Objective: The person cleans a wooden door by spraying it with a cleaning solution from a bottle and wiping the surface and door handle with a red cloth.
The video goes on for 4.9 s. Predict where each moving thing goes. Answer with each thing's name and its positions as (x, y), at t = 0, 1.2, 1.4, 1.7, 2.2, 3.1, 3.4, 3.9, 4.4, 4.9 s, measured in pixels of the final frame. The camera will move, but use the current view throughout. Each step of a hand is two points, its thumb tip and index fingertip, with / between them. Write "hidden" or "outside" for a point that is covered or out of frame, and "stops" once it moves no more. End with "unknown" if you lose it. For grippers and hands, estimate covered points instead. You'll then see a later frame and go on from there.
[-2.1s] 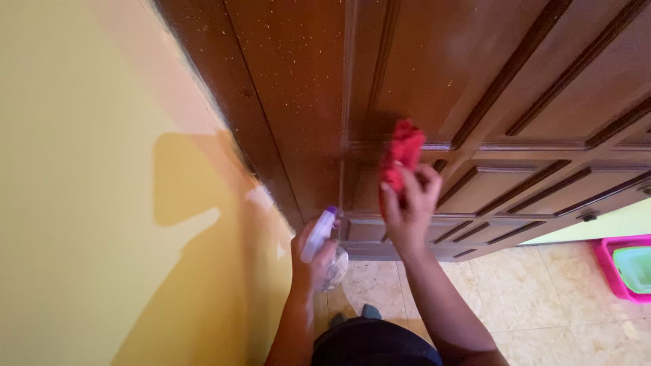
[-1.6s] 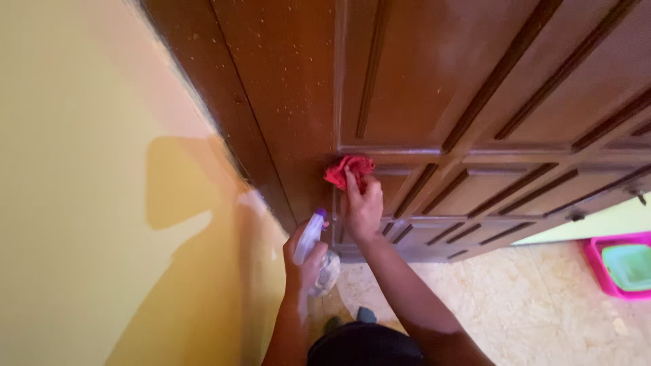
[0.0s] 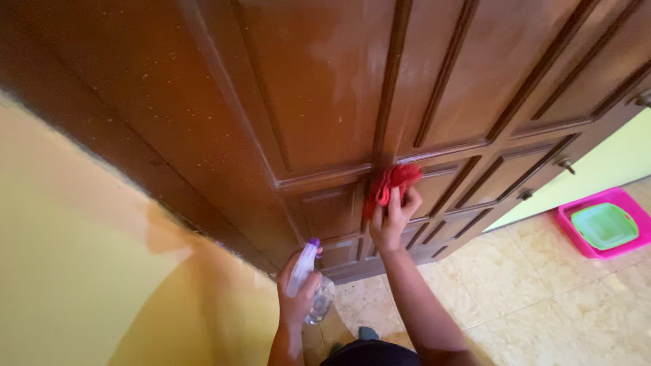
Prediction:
clear spray bottle with purple nozzle: hidden (326, 208) (315, 215) (311, 223) (320, 225) (361, 223) (357, 218) (358, 217) (362, 224) (397, 266)
red cloth: (394, 185) (399, 58) (342, 133) (344, 96) (385, 94) (425, 99) (501, 62) (494, 113) (454, 147) (452, 234)
right hand: (383, 195)/(391, 177) (385, 118)/(390, 76) (346, 154)/(336, 121) (346, 139)/(341, 101) (380, 137)/(385, 97) (415, 139)/(422, 104) (485, 104)/(505, 69) (467, 134)/(487, 111) (445, 163)/(461, 141) (462, 233)/(456, 218)

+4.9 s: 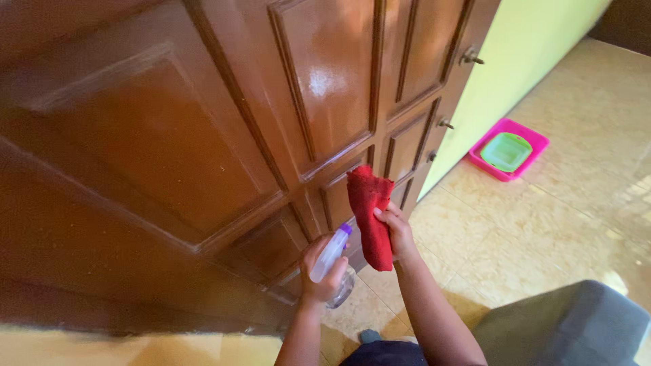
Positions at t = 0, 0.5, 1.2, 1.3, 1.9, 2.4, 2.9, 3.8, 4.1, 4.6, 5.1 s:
clear spray bottle with purple nozzle: (334, 265) (371, 251) (408, 201) (399, 196) (363, 181) (357, 181) (359, 179) (368, 184) (409, 179) (481, 172) (457, 156)
red cloth: (371, 216) (407, 212) (440, 173) (437, 163) (383, 116) (384, 109) (418, 101) (442, 100) (450, 134) (491, 156) (500, 97)
left hand: (341, 259)/(341, 237) (381, 246)/(383, 228) (416, 200)/(414, 179) (406, 192)/(403, 171) (369, 178)/(364, 154) (363, 178)/(361, 154) (366, 178)/(361, 153) (373, 177)/(367, 157) (416, 176)/(416, 157) (488, 172)/(493, 155) (462, 151)/(460, 134)
right hand: (377, 211)/(369, 201) (414, 208)/(406, 198) (441, 169)/(435, 157) (438, 160)/(436, 142) (376, 133)/(378, 108) (389, 122)/(385, 100) (413, 108)/(419, 86) (438, 107)/(445, 84) (454, 129)/(450, 119) (497, 151)/(488, 145) (497, 109)/(501, 89)

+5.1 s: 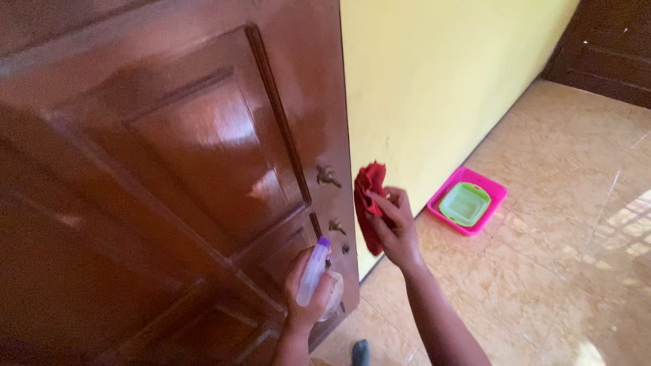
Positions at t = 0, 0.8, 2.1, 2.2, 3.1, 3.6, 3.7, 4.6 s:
clear spray bottle with purple nozzle: (319, 281) (307, 256) (292, 251) (288, 251) (262, 276) (257, 274) (256, 278) (265, 279)
red cloth: (369, 203) (339, 163) (339, 174) (337, 190) (308, 238) (305, 226) (301, 215) (305, 215)
left hand: (326, 272)/(323, 251) (315, 247)/(306, 227) (294, 242)/(282, 222) (291, 241)/(278, 221) (270, 268)/(261, 249) (266, 270)/(260, 247) (267, 272)/(262, 250) (273, 270)/(267, 246)
right hand: (369, 216)/(367, 195) (340, 166)/(339, 162) (336, 177)/(331, 169) (338, 197)/(330, 186) (313, 240)/(315, 219) (302, 239)/(304, 220) (298, 235)/(298, 216) (303, 230)/(301, 204)

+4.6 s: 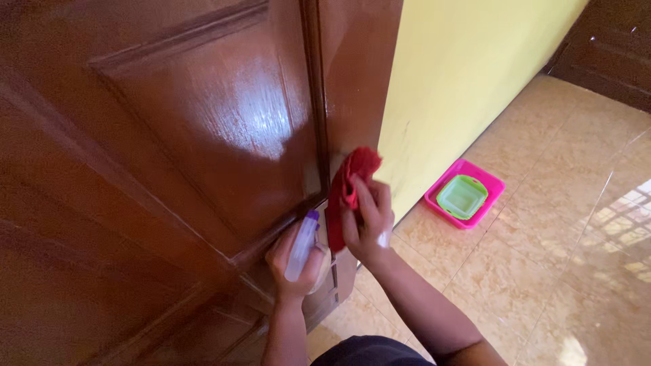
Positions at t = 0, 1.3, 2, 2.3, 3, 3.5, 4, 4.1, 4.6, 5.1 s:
clear spray bottle with purple nozzle: (306, 253) (302, 246) (299, 247) (299, 245) (300, 273) (306, 278) (299, 279) (298, 280) (299, 279) (299, 286)
red cloth: (351, 189) (387, 85) (361, 136) (334, 183) (374, 159) (367, 179) (366, 185) (366, 191) (345, 215) (346, 222)
left hand: (314, 244)/(309, 220) (305, 233)/(299, 209) (304, 233)/(299, 208) (300, 235)/(292, 210) (309, 268)/(299, 245) (314, 271)/(306, 250) (307, 271)/(299, 250) (304, 269)/(295, 249) (308, 271)/(298, 250) (308, 279)/(299, 258)
right hand: (346, 205)/(349, 177) (376, 114)/(378, 73) (357, 152)/(358, 122) (339, 207)/(336, 183) (369, 182)/(374, 159) (362, 196)/(365, 179) (361, 204)/(365, 186) (361, 208)/(363, 190) (357, 220)/(344, 213) (350, 231)/(342, 219)

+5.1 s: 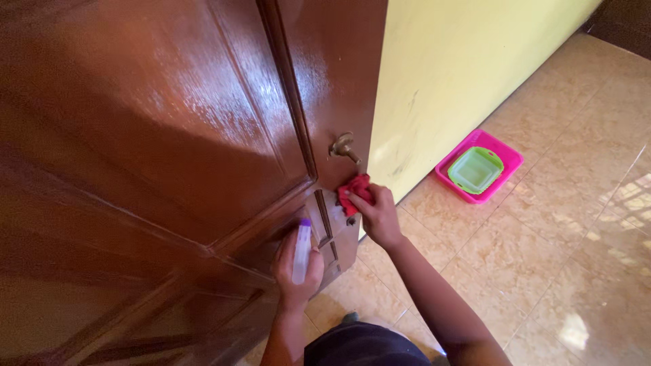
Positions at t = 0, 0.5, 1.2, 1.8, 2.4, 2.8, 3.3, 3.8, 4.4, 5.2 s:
clear spray bottle with purple nozzle: (302, 254) (305, 256) (305, 255) (313, 261) (314, 280) (300, 284) (277, 294) (270, 302) (279, 308) (300, 300)
red cloth: (354, 193) (344, 222) (349, 228) (377, 206) (349, 221) (341, 228) (328, 243) (322, 250) (329, 247) (342, 273)
left hand: (311, 248)/(303, 226) (315, 248)/(308, 230) (315, 246)/(307, 228) (320, 257)/(316, 235) (321, 278)/(314, 259) (309, 280)/(301, 262) (285, 290)/(282, 271) (278, 300)/(277, 279) (287, 305)/(288, 286) (307, 301)/(309, 286)
right hand: (357, 202)/(349, 190) (343, 233)/(344, 207) (343, 239)/(346, 214) (375, 223)/(374, 200) (351, 237)/(350, 217) (343, 235)/(346, 226) (331, 242)/(335, 228) (323, 248)/(331, 229) (325, 249)/(331, 233) (346, 273)/(343, 263)

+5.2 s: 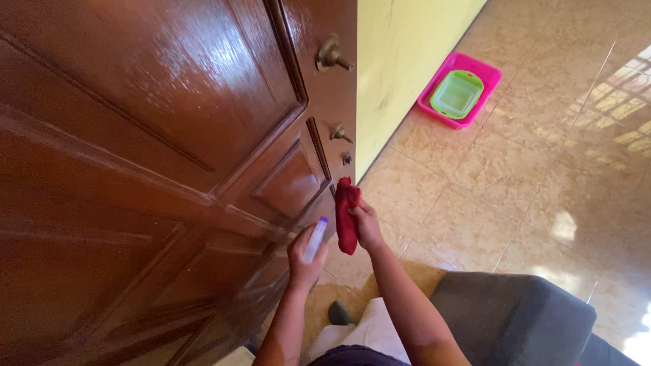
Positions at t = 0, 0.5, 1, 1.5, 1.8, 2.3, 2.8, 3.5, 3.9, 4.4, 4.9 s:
clear spray bottle with purple nozzle: (315, 243) (325, 245) (319, 236) (324, 223) (321, 216) (316, 219) (322, 225) (321, 228) (322, 230) (323, 234) (309, 241)
red cloth: (347, 213) (353, 225) (353, 171) (350, 155) (350, 158) (336, 187) (340, 187) (345, 178) (343, 191) (340, 199) (333, 200)
left hand: (322, 242)/(321, 227) (329, 244)/(329, 227) (324, 236)/(321, 221) (330, 223)/(326, 210) (326, 215)/(321, 202) (323, 217)/(315, 204) (327, 221)/(323, 208) (326, 226)/(321, 212) (327, 229)/(322, 213) (329, 232)/(323, 216) (313, 239)/(308, 225)
right hand: (351, 212)/(346, 204) (360, 225)/(352, 216) (355, 183)/(351, 168) (349, 172)/(346, 162) (347, 170)/(345, 160) (337, 186)/(338, 176) (342, 190)/(343, 176) (349, 180)/(353, 164) (348, 187)/(350, 174) (341, 195)/(337, 186) (335, 199)/(335, 188)

